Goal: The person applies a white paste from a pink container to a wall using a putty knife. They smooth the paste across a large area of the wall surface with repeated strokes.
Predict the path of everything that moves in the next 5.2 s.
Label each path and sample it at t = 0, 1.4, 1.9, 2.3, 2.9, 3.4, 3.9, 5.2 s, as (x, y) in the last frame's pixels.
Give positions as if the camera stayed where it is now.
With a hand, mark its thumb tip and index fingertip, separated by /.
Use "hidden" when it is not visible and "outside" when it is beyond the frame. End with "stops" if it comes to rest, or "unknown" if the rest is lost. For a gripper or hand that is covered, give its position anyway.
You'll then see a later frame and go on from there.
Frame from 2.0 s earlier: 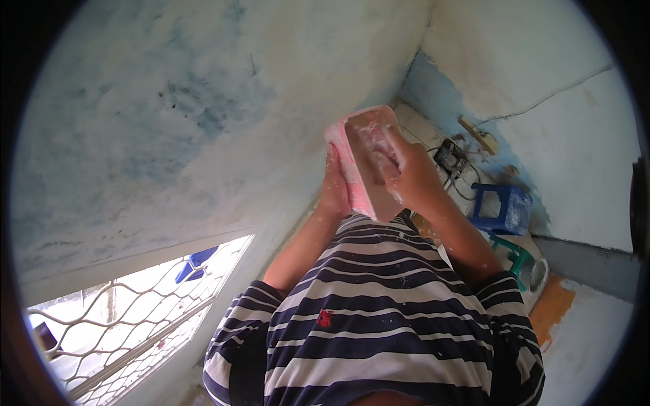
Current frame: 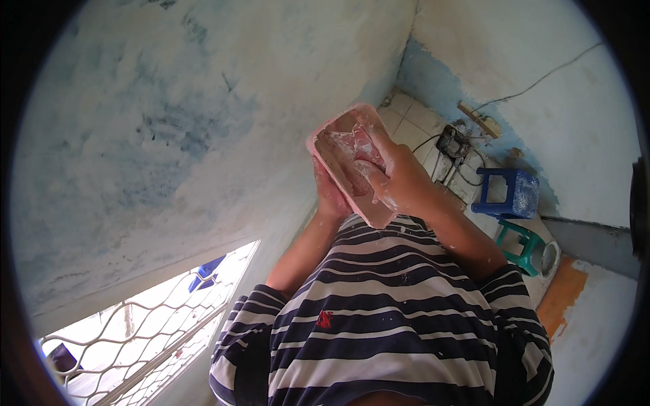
pink rectangular container: (355, 166) (421, 147) (344, 176) (299, 187) (300, 191) (305, 194) (309, 182) (304, 192)
red putty knife: (355, 154) (465, 104) (393, 87) (380, 49) (367, 95) (384, 60) (390, 36) (390, 43)
left hand: (315, 161)/(339, 133) (387, 138)/(396, 121) (300, 188)/(310, 163) (253, 198)/(264, 175) (262, 191)/(269, 175) (276, 194)/(272, 181) (272, 185)/(276, 171) (261, 194)/(272, 176)
right hand: (367, 168)/(363, 125) (478, 98)/(463, 77) (407, 79)/(399, 69) (388, 56)/(381, 49) (362, 95)/(361, 79) (377, 72)/(376, 58) (380, 54)/(378, 48) (390, 50)/(383, 48)

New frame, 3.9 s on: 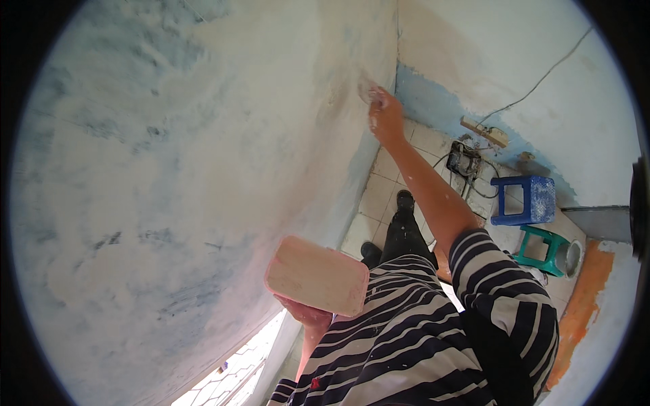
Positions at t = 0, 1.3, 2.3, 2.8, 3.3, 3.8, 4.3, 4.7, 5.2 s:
pink rectangular container: (317, 276) (315, 286) (311, 285) (310, 288) (311, 289) (312, 289) (309, 293) (307, 292) (304, 288)
red putty knife: (370, 90) (371, 97) (348, 103) (329, 148) (328, 182) (328, 177) (356, 140) (350, 53) (362, 38)
left hand: (283, 288)/(284, 269) (275, 297)/(283, 274) (276, 295)/(278, 274) (273, 298)/(279, 277) (272, 301)/(281, 278) (276, 302)/(282, 281) (269, 306)/(280, 283) (266, 312)/(276, 281) (262, 308)/(270, 278)
right hand: (363, 115)/(359, 108) (373, 107)/(365, 104) (352, 113)/(347, 115) (337, 151)/(333, 138) (335, 171)/(328, 155) (346, 158)/(335, 152) (372, 116)/(357, 125) (377, 42)/(361, 51) (384, 23)/(365, 31)

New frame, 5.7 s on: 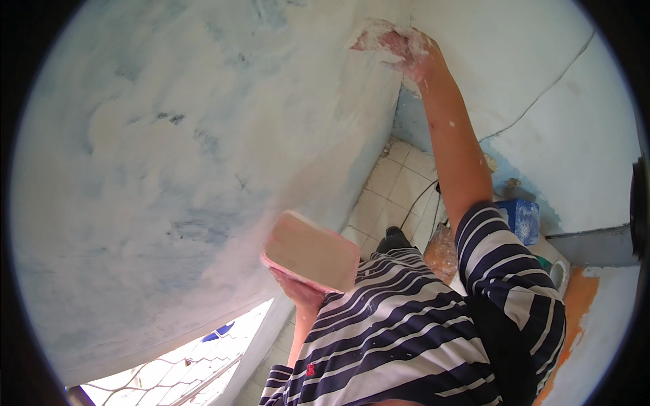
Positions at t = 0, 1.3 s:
pink rectangular container: (311, 252) (380, 222)
red putty knife: (381, 40) (396, 50)
left hand: (269, 266)/(279, 240) (355, 254)/(347, 230)
right hand: (402, 39)/(386, 38) (397, 61)/(395, 53)

